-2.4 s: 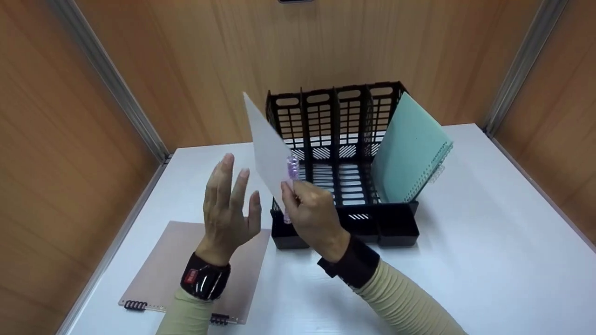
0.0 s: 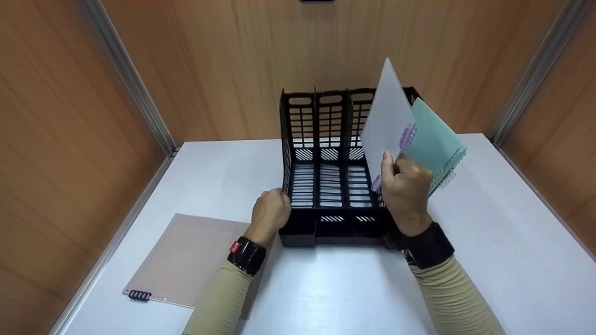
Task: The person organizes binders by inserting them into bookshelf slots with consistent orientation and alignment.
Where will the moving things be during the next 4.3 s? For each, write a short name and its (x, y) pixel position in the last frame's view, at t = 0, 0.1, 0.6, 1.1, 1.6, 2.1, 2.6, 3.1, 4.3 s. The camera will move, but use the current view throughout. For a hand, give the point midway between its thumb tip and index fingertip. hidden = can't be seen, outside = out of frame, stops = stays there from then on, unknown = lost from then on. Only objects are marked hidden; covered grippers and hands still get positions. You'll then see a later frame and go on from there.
small lavender binder with purple rings: hidden (384, 128) (379, 147) (380, 154) (379, 156) (381, 159) (382, 163) stops

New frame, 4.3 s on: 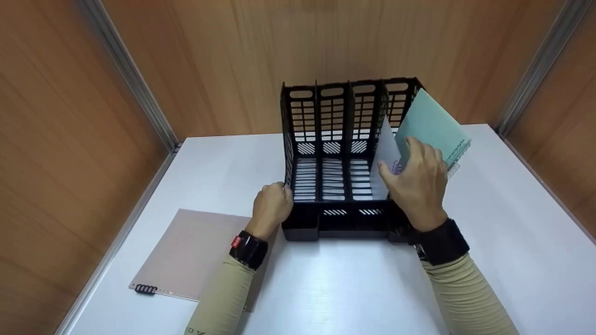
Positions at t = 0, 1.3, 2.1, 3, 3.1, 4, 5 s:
large pink binder with black rings: (201, 257) (201, 257) (211, 257) (212, 254) (212, 255) (218, 242) (215, 197)
left hand: (283, 191) (241, 206) (208, 257) (206, 282) (207, 283) (200, 269) (219, 217)
right hand: (389, 153) (273, 239) (246, 271) (215, 300) (215, 298) (228, 280) (242, 240)

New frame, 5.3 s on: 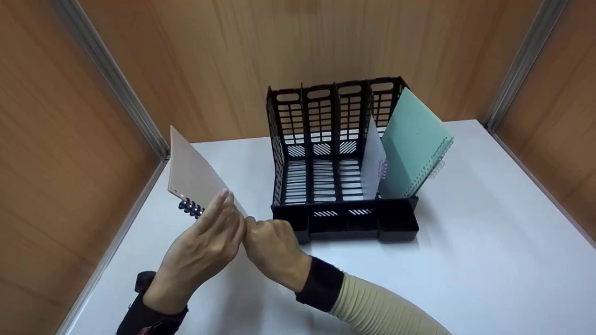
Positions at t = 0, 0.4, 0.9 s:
large pink binder with black rings: (200, 186) (246, 152) (295, 132)
left hand: (224, 215) (264, 211) (245, 163)
right hand: (244, 233) (268, 212) (304, 193)

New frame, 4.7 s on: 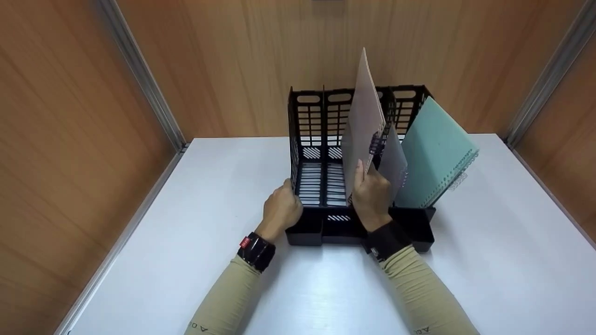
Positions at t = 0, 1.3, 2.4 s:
large pink binder with black rings: (363, 130) (363, 139) (362, 142)
right hand: (355, 167) (354, 187) (361, 198)

